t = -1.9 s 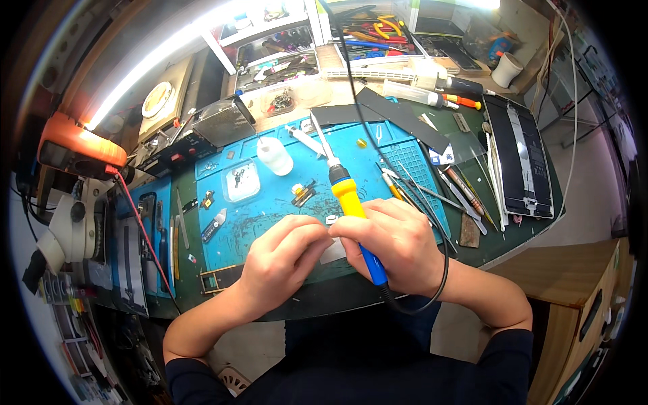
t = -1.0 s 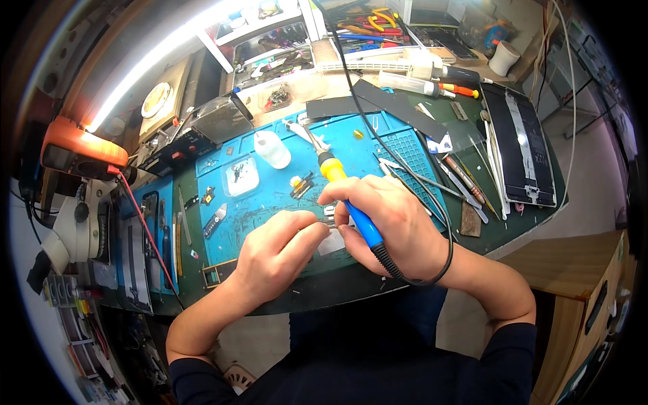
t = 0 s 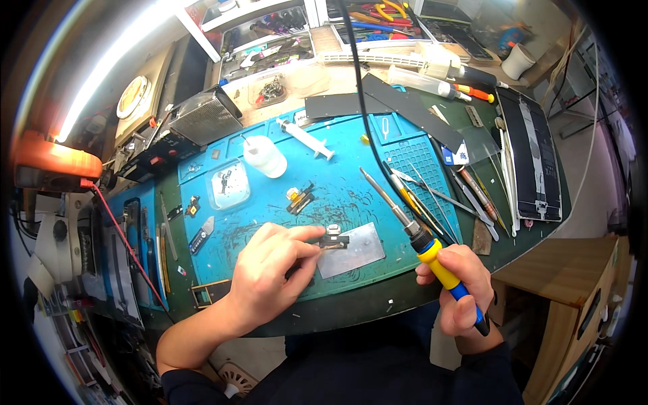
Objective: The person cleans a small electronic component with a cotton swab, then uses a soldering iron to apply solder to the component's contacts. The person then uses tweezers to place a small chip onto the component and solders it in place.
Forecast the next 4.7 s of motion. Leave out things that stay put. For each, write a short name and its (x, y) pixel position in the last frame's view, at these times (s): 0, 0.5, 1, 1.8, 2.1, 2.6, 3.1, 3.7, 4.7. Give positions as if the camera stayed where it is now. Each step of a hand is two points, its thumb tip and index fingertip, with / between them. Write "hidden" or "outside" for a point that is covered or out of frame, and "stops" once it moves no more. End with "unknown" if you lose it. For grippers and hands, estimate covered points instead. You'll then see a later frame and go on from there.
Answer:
yellow and blue soldering iron: (427, 249) (417, 284) (416, 302) (408, 300) (402, 305) (399, 305) (397, 305) stops
left hand: (311, 255)/(310, 252) (313, 260)/(317, 254) (314, 264)/(318, 254) (314, 266)/(320, 255) (313, 264)/(319, 255) (312, 262)/(317, 256) (309, 263)/(313, 258) (305, 265)/(310, 262) (302, 268)/(307, 264)
right hand: (464, 304)/(428, 252) (405, 312)/(423, 277) (413, 307)/(421, 296) (408, 302)/(412, 292) (404, 305)/(405, 296) (401, 307)/(401, 297) (399, 308)/(399, 297) (397, 307)/(398, 297) (392, 310)/(394, 295)

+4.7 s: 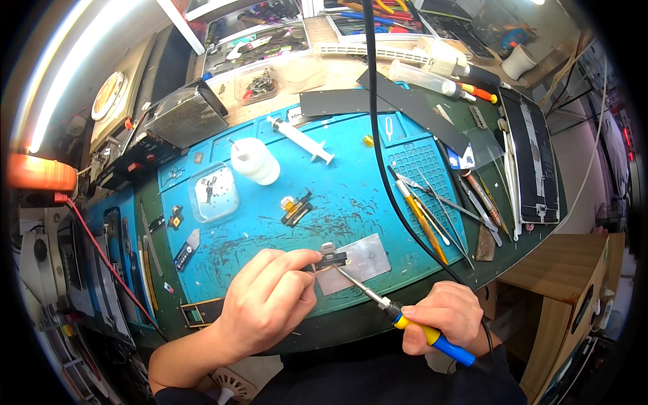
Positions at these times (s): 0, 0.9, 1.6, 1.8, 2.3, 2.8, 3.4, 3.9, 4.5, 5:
yellow and blue soldering iron: (400, 318) (425, 310) (420, 317) (417, 318) (411, 326) (406, 323) (404, 323) (404, 324) (402, 324) (399, 326)
left hand: (299, 281)/(307, 279) (295, 280)/(302, 282) (301, 286)/(309, 277) (301, 292)/(308, 285) (305, 293)/(310, 288) (305, 295)/(307, 292) (303, 296)/(307, 290) (302, 297)/(308, 289) (301, 300)/(306, 291) (297, 303)/(302, 297)
right hand: (399, 323)/(401, 309) (420, 320)/(430, 304) (420, 321)/(425, 309) (418, 321)/(422, 311) (413, 329)/(416, 318) (409, 326)/(410, 315) (407, 325)/(408, 313) (408, 324)/(408, 313) (406, 325)/(406, 314) (402, 328)/(402, 316)

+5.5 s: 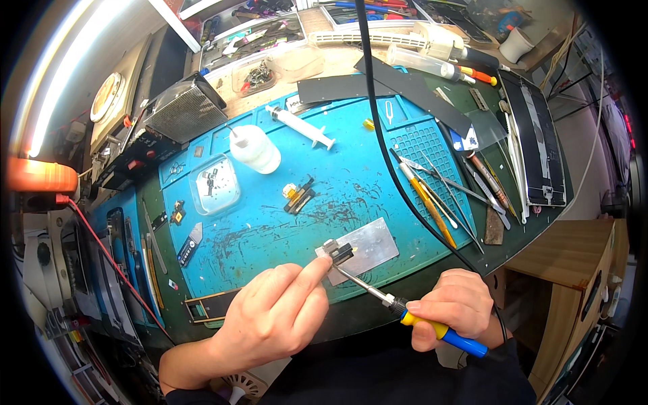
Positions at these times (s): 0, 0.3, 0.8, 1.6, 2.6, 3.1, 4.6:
yellow and blue soldering iron: (405, 315) (417, 316) (409, 314) (403, 315) (427, 308) (411, 315) (441, 310)
right hand: (407, 320)/(407, 304) (413, 323)/(414, 305) (410, 317)/(410, 303) (403, 322)/(403, 306) (426, 314)/(429, 299) (410, 323)/(414, 305) (445, 321)/(445, 301)

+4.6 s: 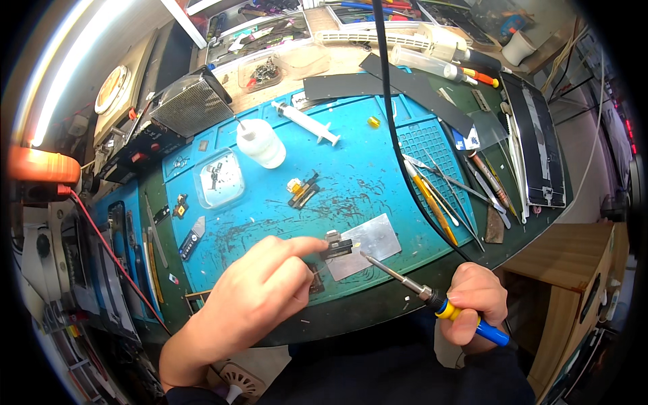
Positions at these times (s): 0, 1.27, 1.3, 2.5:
yellow and blue soldering iron: (442, 307) (524, 245) (532, 244) hidden
small black circuit board with connector: (337, 247) (334, 237) (332, 239) (274, 265)
left hand: (302, 286)/(302, 282) (325, 237)/(322, 226) (325, 239)/(321, 226) (270, 272)/(267, 265)
right hand: (446, 318)/(446, 298) (539, 282)/(535, 233) (546, 279)/(542, 231) (258, 149)/(252, 74)

